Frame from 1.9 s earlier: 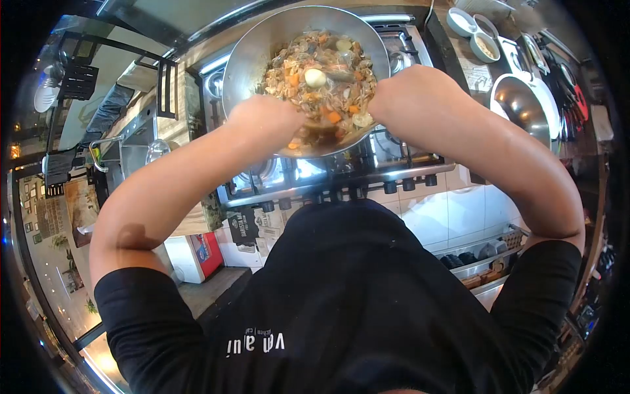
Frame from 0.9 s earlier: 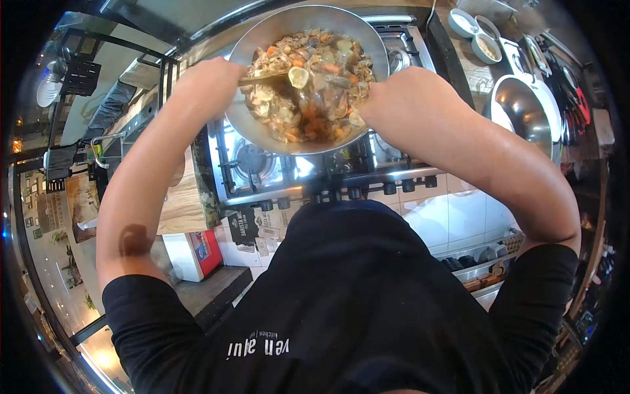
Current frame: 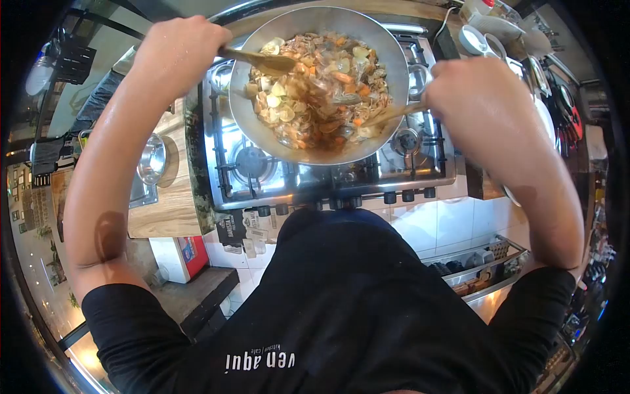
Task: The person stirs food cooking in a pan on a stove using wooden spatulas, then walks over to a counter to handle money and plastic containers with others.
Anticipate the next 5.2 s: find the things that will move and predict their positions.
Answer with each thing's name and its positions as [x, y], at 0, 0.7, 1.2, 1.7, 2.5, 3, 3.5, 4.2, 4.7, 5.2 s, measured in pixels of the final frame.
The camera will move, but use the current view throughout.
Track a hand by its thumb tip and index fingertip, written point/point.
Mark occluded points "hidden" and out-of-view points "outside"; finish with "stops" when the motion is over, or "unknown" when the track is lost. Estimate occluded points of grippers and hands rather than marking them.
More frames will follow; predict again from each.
solid wooden spoon: [254, 59] [275, 84] [286, 52] [297, 24] [271, 69] [270, 88] hidden hidden [261, 69] [281, 52]
slotted wooden spatula: [396, 111] hidden hidden [400, 111] [388, 108] [391, 87] [388, 92] [384, 99] [387, 92] [383, 78]
left hand: [208, 49]/[211, 47] [255, 79]/[241, 76] [255, 95]/[255, 93] [275, 32]/[276, 28] [243, 70]/[242, 66] [251, 83]/[243, 82] [264, 114]/[259, 108] [280, 63]/[276, 64] [235, 65]/[229, 62] [266, 103]/[259, 101]
right hand: [447, 106]/[442, 103] [398, 107]/[399, 107] [387, 113]/[387, 111] [441, 106]/[441, 107] [421, 97]/[423, 99] [433, 89]/[431, 86] [396, 103]/[395, 104] [405, 85]/[406, 84] [433, 87]/[434, 85] [390, 98]/[394, 99]

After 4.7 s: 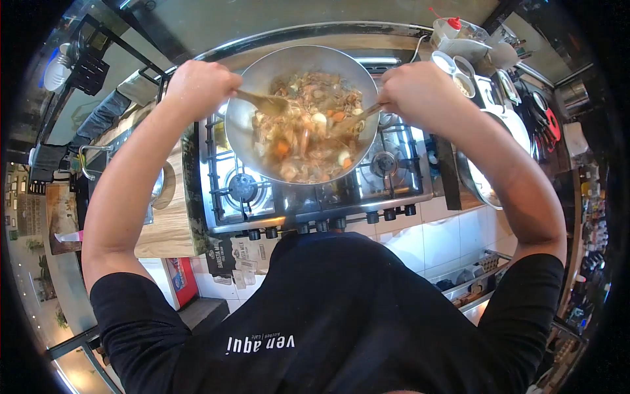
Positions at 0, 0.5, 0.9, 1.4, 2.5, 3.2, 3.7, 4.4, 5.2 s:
solid wooden spoon: [256, 99] [272, 85] [286, 75] [266, 105] [236, 120] [198, 117] [255, 174] [120, 236] hidden
slotted wooden spatula: [359, 116] [356, 104] [353, 95] [363, 98] [357, 76] [383, 79] [268, 165] [125, 232] hidden
left hand: [235, 95]/[229, 92] [259, 130]/[253, 128] [273, 77]/[266, 75] [242, 106]/[240, 105] [214, 171]/[218, 154] [208, 180]/[195, 159] [266, 201]/[261, 186] [131, 249]/[131, 244] [123, 229]/[118, 228]
right hand: [397, 108]/[398, 106] [364, 122]/[367, 123] [394, 90]/[393, 91] [410, 95]/[409, 94] [401, 84]/[402, 84] [427, 118]/[420, 103] [297, 211]/[290, 199] [257, 283]/[256, 273] [285, 359]/[290, 355]

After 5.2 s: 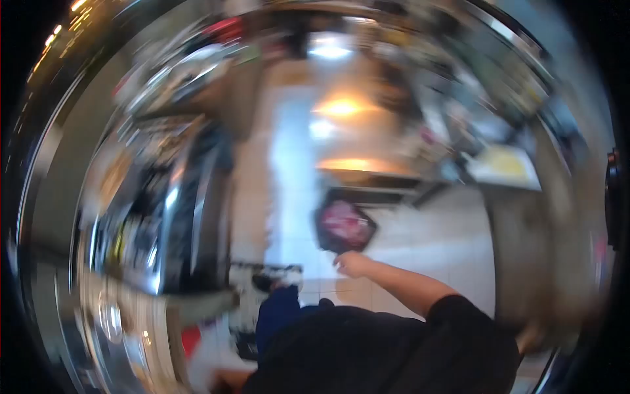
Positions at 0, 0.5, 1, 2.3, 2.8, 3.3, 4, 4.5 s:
left hand: [156, 391]/outside [289, 288]/[283, 286] [312, 243]/[308, 244] [475, 218]/[468, 216] [535, 178]/[533, 174] [529, 175]/[529, 168] [531, 170]/[530, 166] [533, 166]/[534, 162]
right hand: [330, 265]/[326, 259] [390, 332]/[390, 332] [386, 322]/[384, 324] [495, 248]/[493, 248] [496, 277]/[494, 281] [563, 221]/[566, 218] [596, 174]/[600, 173] [596, 174]/[601, 176]

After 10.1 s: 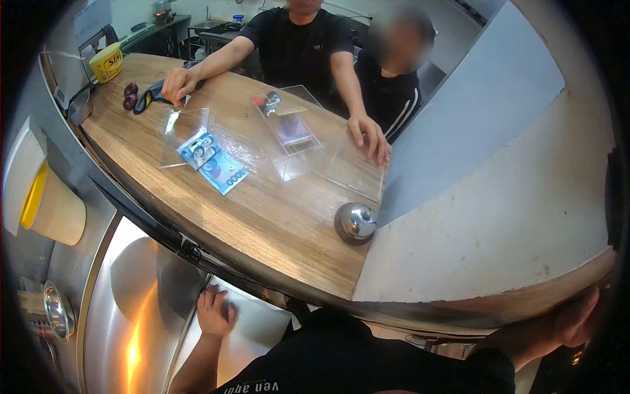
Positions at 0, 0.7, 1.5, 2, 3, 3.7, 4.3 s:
blue banknotes: [213, 163] [213, 163] [213, 163] [213, 163] [213, 163] [213, 163] [196, 142]
left hand: [230, 306]/[225, 294] [231, 307]/[225, 295] [230, 306]/[224, 295] [231, 306]/[225, 294] [231, 306]/[226, 294] [224, 288]/[216, 280] [215, 146]/[209, 132]

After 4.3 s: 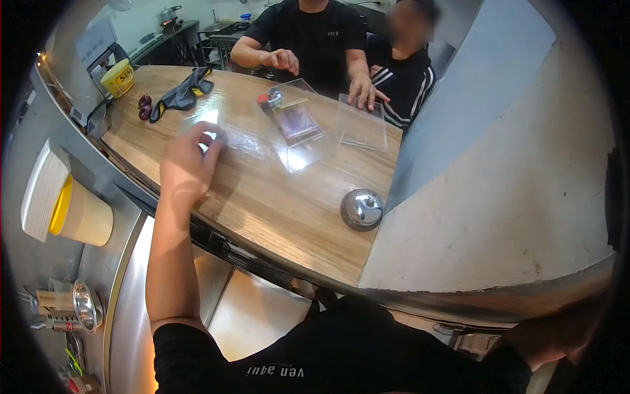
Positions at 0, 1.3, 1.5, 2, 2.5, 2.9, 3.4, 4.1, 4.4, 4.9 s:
blue banknotes: [208, 143] [413, 89] [411, 101] [399, 105] [407, 96] [386, 67] stops
left hand: [221, 145]/[215, 133] [393, 56]/[392, 39] [396, 70]/[398, 58] [391, 76]/[397, 66] [384, 87]/[395, 72] [266, 273]/[260, 271] [255, 340]/[240, 327] stops

